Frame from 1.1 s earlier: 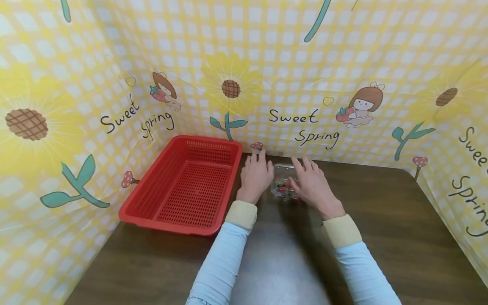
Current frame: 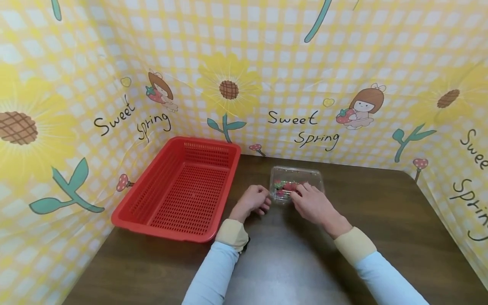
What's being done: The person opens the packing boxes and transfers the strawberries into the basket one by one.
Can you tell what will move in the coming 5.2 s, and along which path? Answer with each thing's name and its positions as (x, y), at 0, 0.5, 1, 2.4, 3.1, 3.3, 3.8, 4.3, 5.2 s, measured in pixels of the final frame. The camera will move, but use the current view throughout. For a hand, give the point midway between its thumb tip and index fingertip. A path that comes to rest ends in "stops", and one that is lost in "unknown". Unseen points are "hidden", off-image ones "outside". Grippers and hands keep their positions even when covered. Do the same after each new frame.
left hand: (261, 193) (264, 198) (264, 203) (264, 203) (265, 204) (265, 204) (265, 203) (264, 214) (155, 183)
right hand: (285, 198) (286, 200) (286, 203) (282, 200) (287, 182) (289, 172) (290, 155) (288, 157) (283, 193)

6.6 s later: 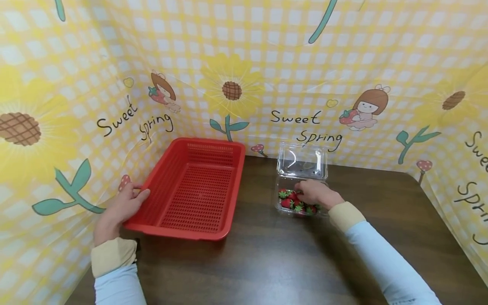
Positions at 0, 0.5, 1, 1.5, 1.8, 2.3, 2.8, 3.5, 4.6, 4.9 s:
red strawberry: (299, 192) (297, 184) (257, 161) (226, 171) (212, 178) (210, 192) (213, 199) stops
right hand: (289, 196) (285, 189) (246, 166) (213, 175) (204, 184) (204, 197) (201, 186) (238, 158) (282, 195) (283, 195)

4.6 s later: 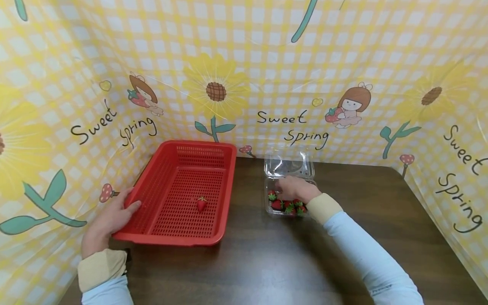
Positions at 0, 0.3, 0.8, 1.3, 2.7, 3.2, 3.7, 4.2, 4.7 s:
red strawberry: (280, 195) (279, 192) (278, 174) (241, 149) (171, 166) (175, 186) (181, 196) stops
right hand: (271, 196) (272, 196) (268, 180) (229, 154) (163, 174) (168, 187) (161, 174) (165, 147) (203, 140)

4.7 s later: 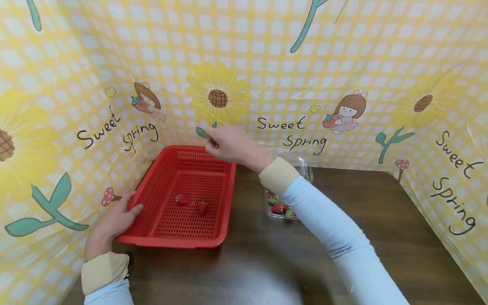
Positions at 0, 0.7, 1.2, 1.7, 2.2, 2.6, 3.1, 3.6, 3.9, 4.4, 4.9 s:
red strawberry: (272, 200) (272, 200) (272, 200) (273, 199) (276, 192) (271, 167) (242, 153) (210, 151) (198, 156) (185, 167) (188, 185)
right hand: (206, 144) (263, 176) (265, 198) (266, 201) (269, 195) (263, 171) (235, 158) (205, 154) (194, 156) (178, 174) (180, 183)

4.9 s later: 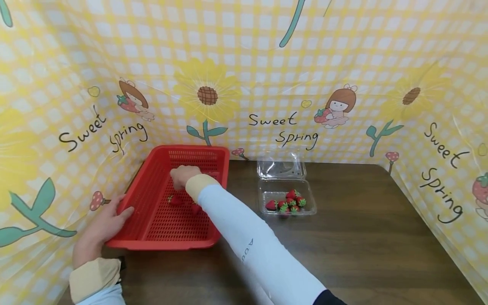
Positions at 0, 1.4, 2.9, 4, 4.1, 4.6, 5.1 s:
red strawberry: (271, 205) (271, 205) (270, 204) (239, 165) (234, 163) (198, 160) (163, 174)
right hand: (171, 184) (198, 146) (263, 205) (231, 167) (225, 166) (192, 162) (158, 178)

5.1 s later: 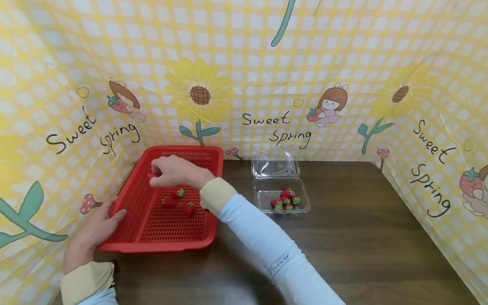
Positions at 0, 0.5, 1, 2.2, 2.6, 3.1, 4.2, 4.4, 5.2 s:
red strawberry: (156, 175) (147, 194) (159, 212) (162, 219) stops
red strawberry: (275, 202) (275, 202) (275, 202) (275, 202) (275, 202) (275, 202) (272, 193) (271, 184) (228, 151)
right hand: (151, 180) (142, 201) (154, 213) (173, 153) (214, 149) (251, 173) (266, 195) (263, 189) (217, 154)

